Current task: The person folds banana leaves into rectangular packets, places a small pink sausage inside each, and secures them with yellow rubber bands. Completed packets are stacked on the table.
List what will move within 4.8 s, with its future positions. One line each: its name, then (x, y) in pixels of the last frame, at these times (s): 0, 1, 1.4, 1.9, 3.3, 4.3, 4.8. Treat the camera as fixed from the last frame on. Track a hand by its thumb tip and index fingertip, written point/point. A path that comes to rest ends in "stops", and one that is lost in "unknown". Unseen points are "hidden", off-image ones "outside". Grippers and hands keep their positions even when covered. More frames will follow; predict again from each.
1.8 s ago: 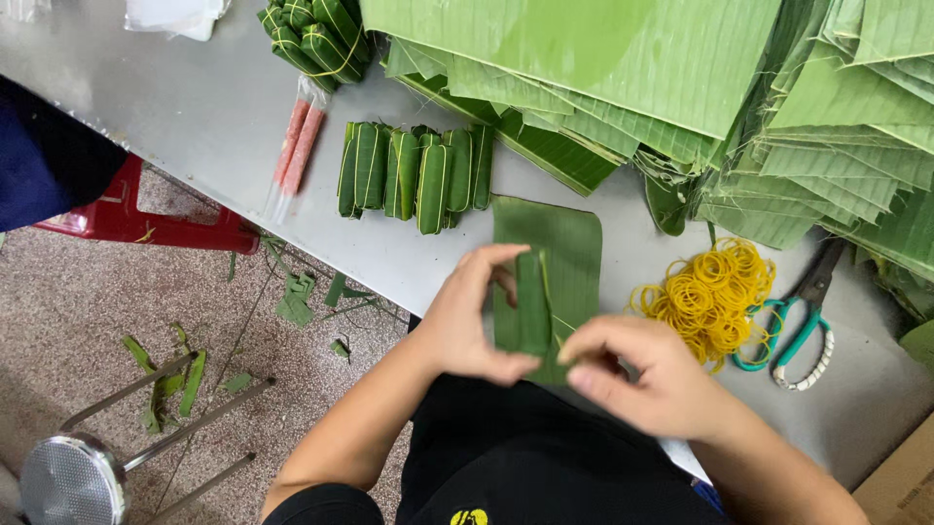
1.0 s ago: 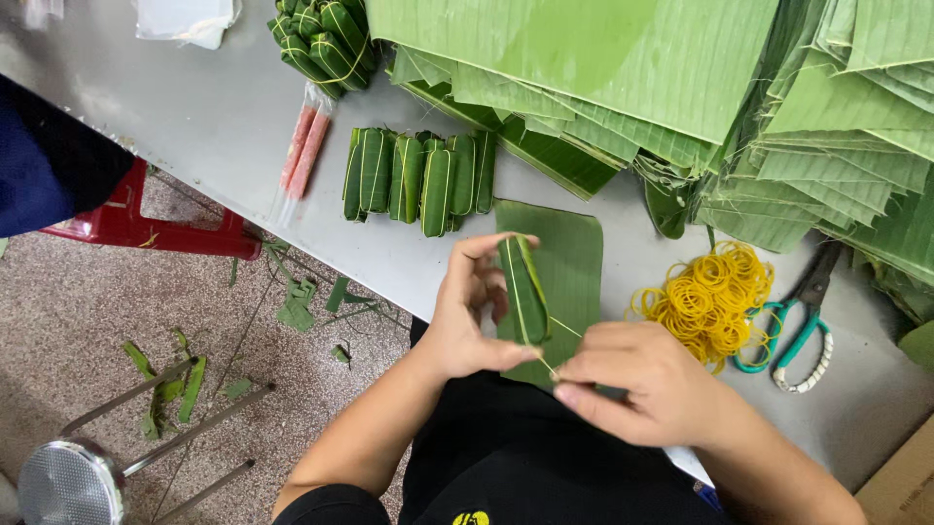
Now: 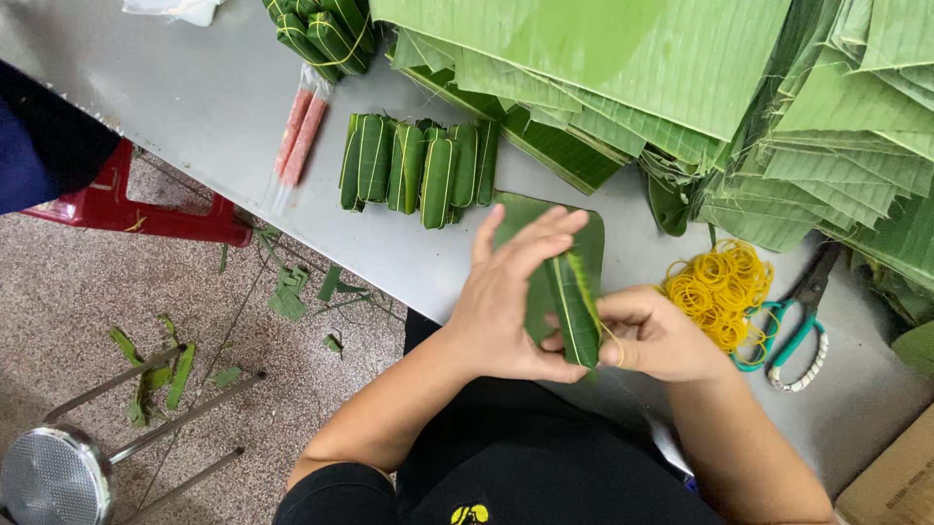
single banana leaf packet: (574, 306) (493, 297) (515, 275) (545, 296) hidden hidden hidden
bunch of banana leaf packets: (407, 168) (407, 168) (407, 168) (407, 168) (443, 170) (540, 289) (531, 296)
left hand: (588, 364)/(561, 246) (511, 365)/(504, 228) (531, 342)/(509, 211) (546, 349)/(537, 235) (438, 164)/(374, 129) (557, 357)/(503, 228) (525, 332)/(498, 242)
right hand: (597, 345)/(561, 300) (574, 270)/(560, 258) (545, 332)/(550, 328) (588, 271)/(562, 284) (471, 152)/(502, 119) (548, 351)/(563, 206) (542, 342)/(516, 227)

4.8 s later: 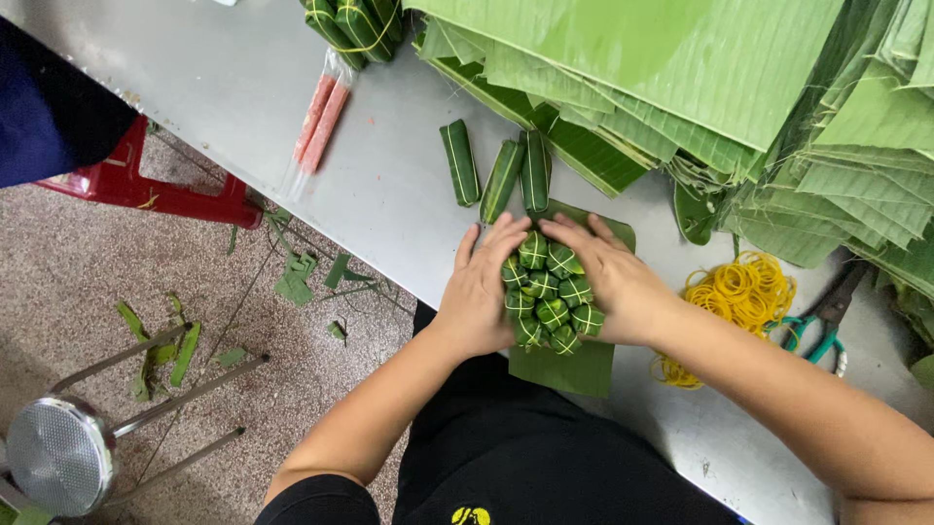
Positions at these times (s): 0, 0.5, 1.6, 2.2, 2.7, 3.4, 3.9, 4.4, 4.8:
bunch of banana leaf packets: (549, 292) (436, 356) hidden (447, 326) (427, 358) (446, 325) (418, 327) (470, 264) (454, 245)
yellow rubber band: hidden hidden (758, 306) (564, 262) (507, 305) (446, 349) (483, 359) hidden hidden
left hand: (540, 328)/(521, 235) (484, 375)/(388, 332) unknown
right hand: (558, 339)/(540, 221) (484, 369)/(400, 283) (765, 305)/(780, 299) (586, 285)/(585, 269) (400, 335)/(395, 322) (453, 281)/(450, 278) (474, 295)/(446, 290) (527, 235)/(503, 218) (523, 276)/(510, 248)

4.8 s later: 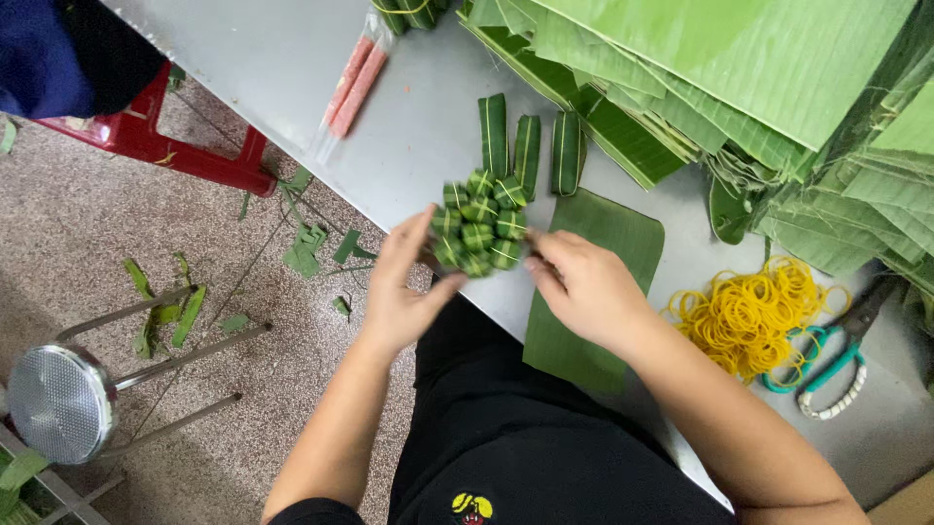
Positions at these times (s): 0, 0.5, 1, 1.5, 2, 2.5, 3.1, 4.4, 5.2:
bunch of banana leaf packets: (479, 225) (469, 224) (462, 227) (461, 221) (386, 119) outside outside hidden outside
pale green banana leaf sheet: (722, 48) (722, 48) (722, 48) (722, 48) (722, 48) (722, 48) (722, 48) outside (753, 74)
left hand: (470, 281)/(436, 202) (484, 272)/(456, 257) (505, 275)/(407, 200) (498, 263)/(413, 200) (435, 173)/(318, 118) outside outside unknown
right hand: (538, 265)/(526, 236) (508, 262)/(510, 235) (518, 236)/(486, 210) (495, 236)/(515, 164) (565, 280)/(581, 223) (570, 286)/(573, 243) (630, 165)/(632, 146) (742, 82)/(744, 75) (695, 224)/(613, 200)

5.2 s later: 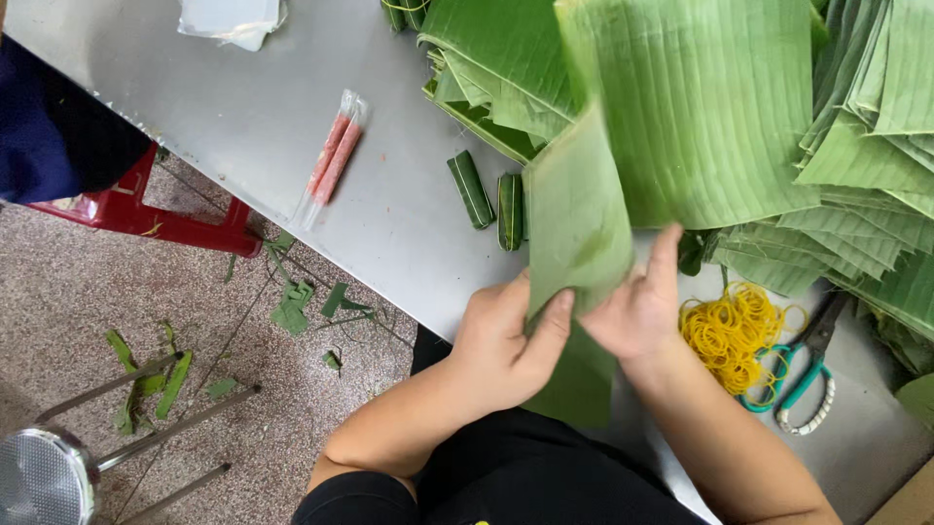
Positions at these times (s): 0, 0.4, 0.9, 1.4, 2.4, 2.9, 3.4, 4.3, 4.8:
dark green leaf packet: (470, 190) (470, 190) (470, 190) (470, 190) (470, 190) (470, 190) (470, 190) (458, 161) (435, 166)
dark green leaf packet: (530, 193) (530, 193) (530, 193) (530, 193) (530, 193) (530, 193) (530, 193) (515, 174) (478, 187)
pale green banana leaf sheet: (657, 124) (638, 136) (579, 157) (592, 156) (338, 203) (465, 217) (258, 188) (582, 301) (582, 301)
narrow banana leaf strip: hidden hidden hidden hidden hidden hidden (878, 237) (567, 239) (439, 241)
left hand: (571, 311)/(576, 254) (658, 370)/(674, 275) (438, 248)/(455, 225) (405, 219)/(418, 202) (318, 218)/(344, 189) (446, 247)/(459, 230) (253, 212)/(277, 172) (532, 226)/(527, 200) (468, 284)/(502, 239)
right hand: (648, 245)/(575, 228) (554, 284)/(537, 253) (554, 243)/(562, 218) (581, 261)/(583, 284) (616, 265)/(606, 301) (588, 275)/(574, 259) (880, 225)/(820, 311) outside/(913, 373) (543, 332)/(541, 343)

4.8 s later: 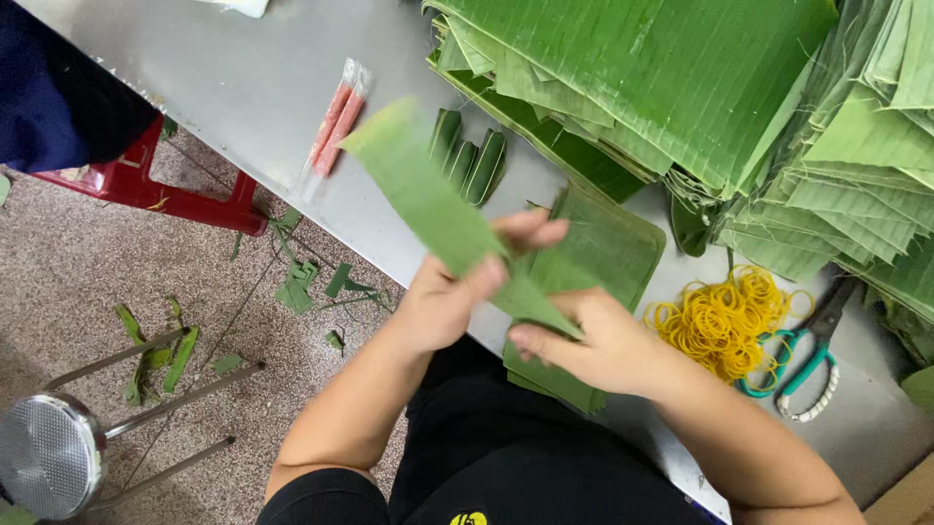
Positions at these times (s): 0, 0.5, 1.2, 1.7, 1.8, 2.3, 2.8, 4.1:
narrow banana leaf strip: (445, 219) (498, 237) (439, 235) (444, 193) (444, 194) (445, 197) (418, 166) (391, 165)
glossy green banana leaf sheet: (649, 73) (649, 73) (634, 26) (598, 90) (562, 111) (607, 108) (596, 143) (642, 132)
left hand: (475, 263)/(511, 218) (510, 261)/(523, 261) (457, 239)/(471, 229) (439, 204)/(484, 186) (418, 199)/(477, 172) (456, 204)/(481, 194) (480, 204)/(505, 185) (443, 207)/(473, 188)
right hand: (549, 316)/(546, 328) (454, 361)/(438, 332) (668, 92)/(668, 78) (660, 167)/(664, 139) (599, 207)/(599, 190) (626, 203)/(606, 200) (559, 266)/(556, 283) (603, 255)/(586, 252)

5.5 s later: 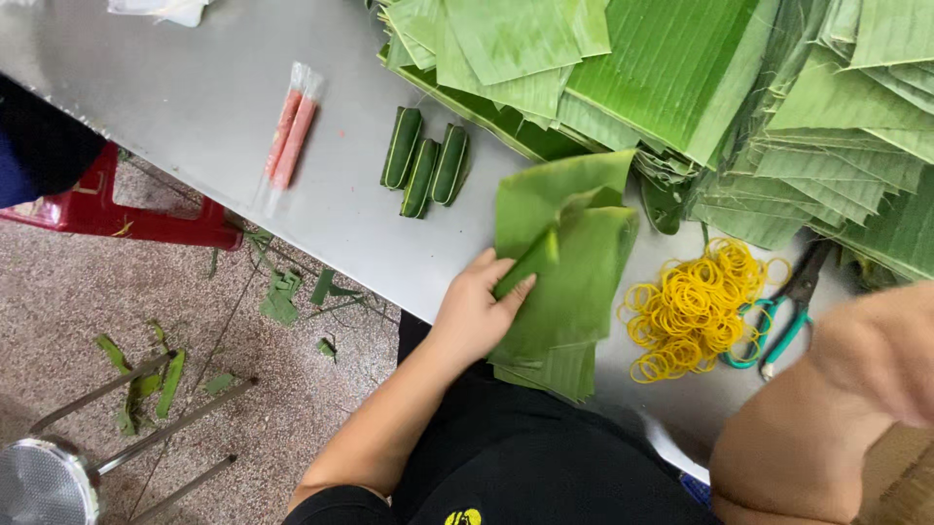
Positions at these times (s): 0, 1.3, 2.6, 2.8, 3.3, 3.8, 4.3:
bunch of torn leaf strips: (562, 284) (475, 191) (573, 309) (548, 310) (564, 326) (682, 222) (579, 246)
left hand: (529, 280)/(529, 262) (498, 259)/(498, 237) (541, 295)/(565, 292) (518, 271)/(548, 270) (554, 353)/(539, 339) (526, 392)/(560, 332) (524, 382)/(552, 336)

